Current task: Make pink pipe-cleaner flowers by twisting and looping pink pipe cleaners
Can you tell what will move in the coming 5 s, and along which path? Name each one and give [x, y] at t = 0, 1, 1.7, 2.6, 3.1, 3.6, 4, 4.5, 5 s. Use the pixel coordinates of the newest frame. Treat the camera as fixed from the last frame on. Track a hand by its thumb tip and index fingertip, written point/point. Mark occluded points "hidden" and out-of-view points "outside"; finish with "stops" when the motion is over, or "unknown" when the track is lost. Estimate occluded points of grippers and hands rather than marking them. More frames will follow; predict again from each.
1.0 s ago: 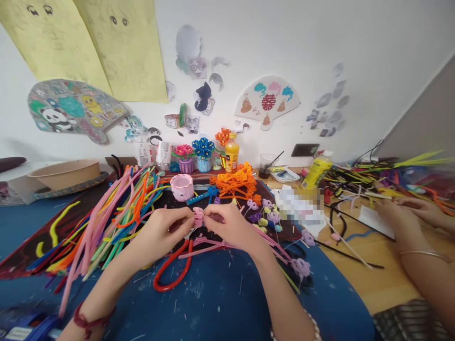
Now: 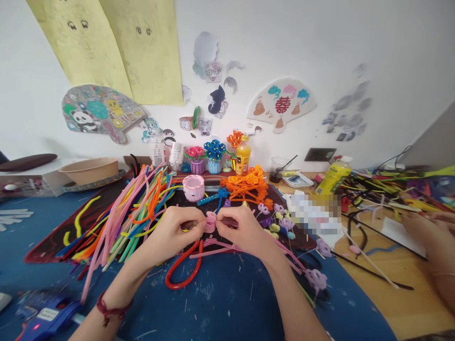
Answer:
pink pipe-cleaner flower: [210, 222] [211, 210] [214, 216] [212, 214] [215, 208] [209, 212] stops
left hand: [204, 223]/[196, 237] [204, 213]/[199, 224] [210, 217]/[207, 230] [206, 217]/[200, 234] [203, 211]/[202, 216] [209, 212]/[208, 223] [205, 215]/[202, 225] [213, 218]/[205, 233] [203, 218]/[197, 229]
right hand: [219, 225]/[224, 234] [215, 214]/[221, 228] [218, 214]/[227, 229] [215, 217]/[226, 230] [220, 212]/[226, 225] [213, 214]/[215, 226] [214, 216]/[222, 230] stops

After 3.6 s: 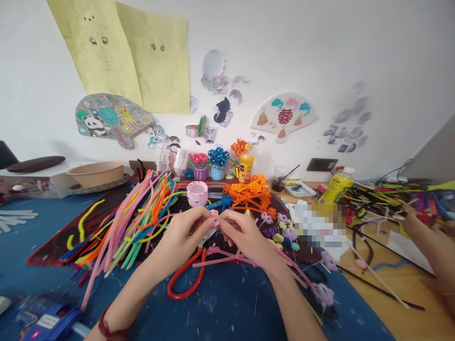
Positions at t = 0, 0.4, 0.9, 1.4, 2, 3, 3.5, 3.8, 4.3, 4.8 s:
pink pipe-cleaner flower: [215, 219] [215, 223] [217, 225] [215, 221] [214, 219] [213, 222] [217, 230] [212, 235] [214, 223] [216, 222]
left hand: [216, 220]/[213, 230] [211, 222]/[208, 232] [219, 225]/[211, 240] [209, 224]/[203, 236] [209, 223]/[207, 239] [215, 220]/[209, 235] [220, 228]/[210, 245] [213, 228]/[206, 244] [216, 221]/[212, 234] [214, 222]/[207, 238]
right hand: [219, 221]/[220, 233] [220, 224]/[228, 238] [221, 223]/[229, 238] [220, 224]/[227, 238] [211, 228]/[222, 243] [219, 224]/[223, 237] [224, 234]/[233, 242] [219, 240]/[228, 247] [222, 230]/[227, 239] [222, 226]/[230, 237]

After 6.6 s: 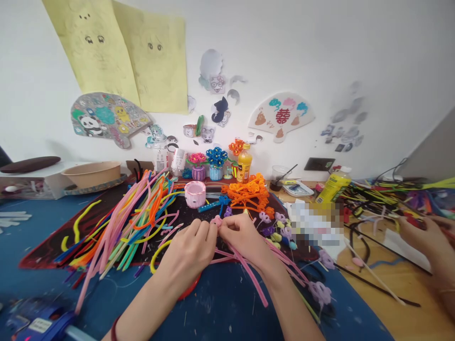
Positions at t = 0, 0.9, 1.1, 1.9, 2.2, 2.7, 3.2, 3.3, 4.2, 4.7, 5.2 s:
pink pipe-cleaner flower: [217, 223] [213, 221] [213, 223] [209, 239] [210, 236] [212, 232] [215, 228] [214, 227] [214, 223] stops
left hand: [213, 230]/[209, 244] [216, 223]/[209, 237] [212, 222]/[205, 237] [211, 236]/[202, 249] [211, 234]/[206, 245] [205, 233]/[203, 246] [209, 235]/[207, 246] [208, 234]/[207, 247] [210, 221]/[206, 233] [213, 227]/[210, 209] [215, 231]/[213, 215]
right hand: [216, 229]/[229, 240] [215, 227]/[218, 239] [216, 230]/[220, 241] [215, 246]/[228, 252] [219, 244]/[229, 250] [219, 243]/[228, 249] [217, 242]/[228, 249] [217, 242]/[228, 249] [215, 228]/[221, 242] [215, 225]/[206, 230] [211, 223]/[201, 225]

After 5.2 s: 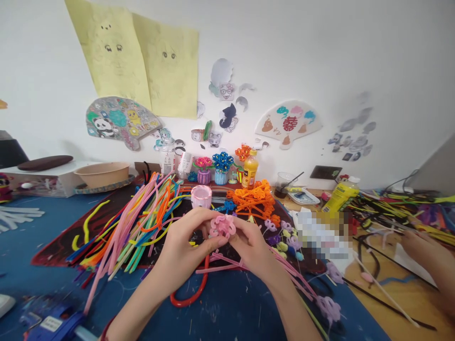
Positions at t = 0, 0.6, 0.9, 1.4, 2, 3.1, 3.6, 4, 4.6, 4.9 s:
left hand: [225, 238]/[223, 222] [219, 229]/[216, 216] [219, 232]/[218, 218] [220, 230]/[220, 219] [222, 235]/[220, 223] [219, 237]/[223, 237] [221, 236]/[224, 233] [225, 237]/[221, 224] [225, 228]/[222, 239] [229, 235]/[225, 243]
right hand: [221, 230]/[210, 231] [220, 231]/[216, 215] [223, 227]/[217, 212] [221, 233]/[219, 208] [222, 234]/[220, 221] [227, 231]/[219, 238] [225, 232]/[220, 233] [223, 227]/[217, 222] [230, 226]/[218, 227] [235, 228]/[220, 238]

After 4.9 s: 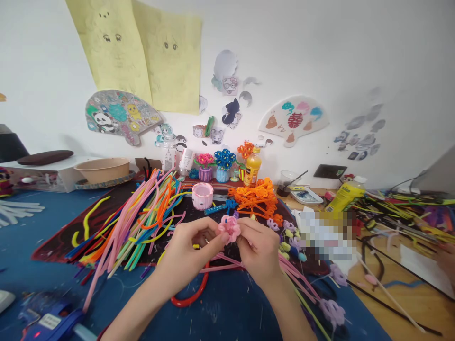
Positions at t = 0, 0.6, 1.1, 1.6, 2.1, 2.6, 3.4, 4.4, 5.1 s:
pink pipe-cleaner flower: [230, 227] [229, 230] [222, 222] [225, 229] [226, 238] [229, 235] [223, 221] [224, 231] [222, 237]
left hand: [231, 236]/[227, 243] [229, 240]/[224, 241] [222, 230]/[220, 221] [220, 231]/[220, 222] [226, 238]/[227, 239] [228, 241]/[226, 240] [219, 224]/[217, 224] [225, 230]/[220, 243] [222, 240]/[218, 246]
right hand: [237, 228]/[221, 238] [226, 231]/[221, 243] [226, 232]/[223, 216] [231, 233]/[227, 220] [227, 238]/[231, 239] [232, 234]/[233, 233] [222, 226]/[220, 233] [223, 232]/[226, 246] [221, 245]/[227, 254]

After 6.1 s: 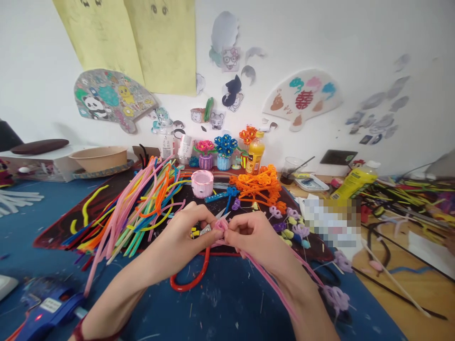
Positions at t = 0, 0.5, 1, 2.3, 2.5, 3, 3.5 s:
pink pipe-cleaner flower: [221, 228] [223, 222] [223, 223] [228, 227] [223, 220] [222, 214] [218, 220]
left hand: [223, 230]/[217, 236] [218, 219]/[217, 222] [224, 222]/[218, 233] [230, 240]/[224, 215] [221, 224]/[217, 216] [224, 220]/[218, 211] [215, 218]/[217, 217]
right hand: [226, 236]/[230, 246] [225, 229]/[228, 240] [223, 230]/[228, 242] [224, 222]/[220, 234] [225, 218]/[216, 218] [225, 213]/[225, 211] [222, 216]/[221, 212]

